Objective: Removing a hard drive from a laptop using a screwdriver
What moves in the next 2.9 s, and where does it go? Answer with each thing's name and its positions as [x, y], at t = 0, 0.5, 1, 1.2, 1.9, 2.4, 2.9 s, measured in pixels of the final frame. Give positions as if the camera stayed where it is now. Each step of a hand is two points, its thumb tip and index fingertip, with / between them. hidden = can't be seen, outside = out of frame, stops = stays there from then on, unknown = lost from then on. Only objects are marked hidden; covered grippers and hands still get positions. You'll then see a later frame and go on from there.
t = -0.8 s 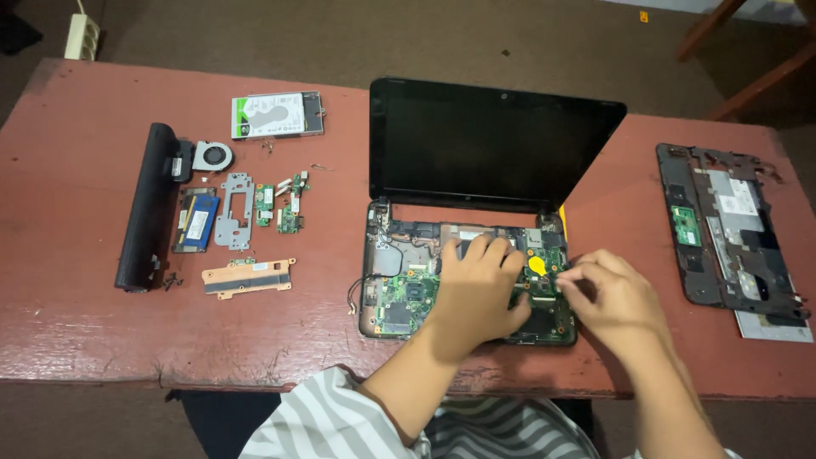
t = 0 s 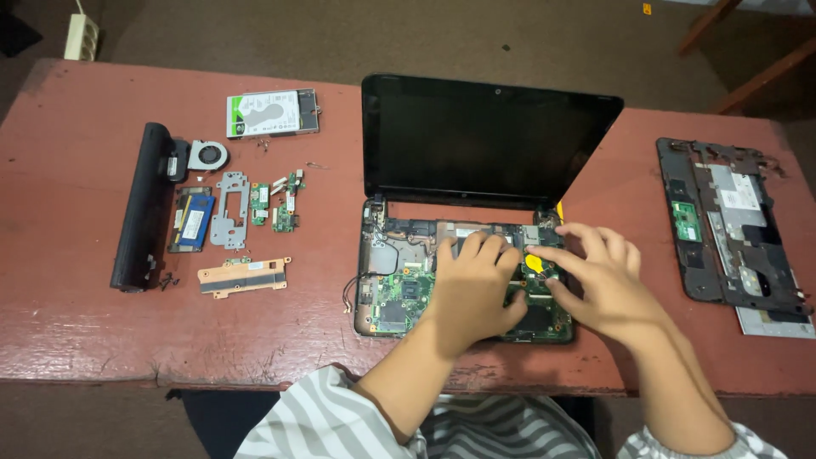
yellow coin-cell CMOS battery with wire: [534, 263] [571, 268] [563, 275] [558, 277] hidden hidden [409, 183]
left hand: [516, 294]/[512, 261] [517, 293]/[515, 257] [518, 294]/[513, 260] [517, 295]/[512, 260] [525, 291]/[520, 261] [544, 291]/[557, 295] [393, 209]/[392, 198]
right hand: [551, 286]/[536, 251] [557, 278]/[546, 267] [551, 283]/[550, 276] [549, 284]/[550, 277] [560, 278]/[558, 273] [560, 303]/[576, 306] [528, 329]/[543, 297]

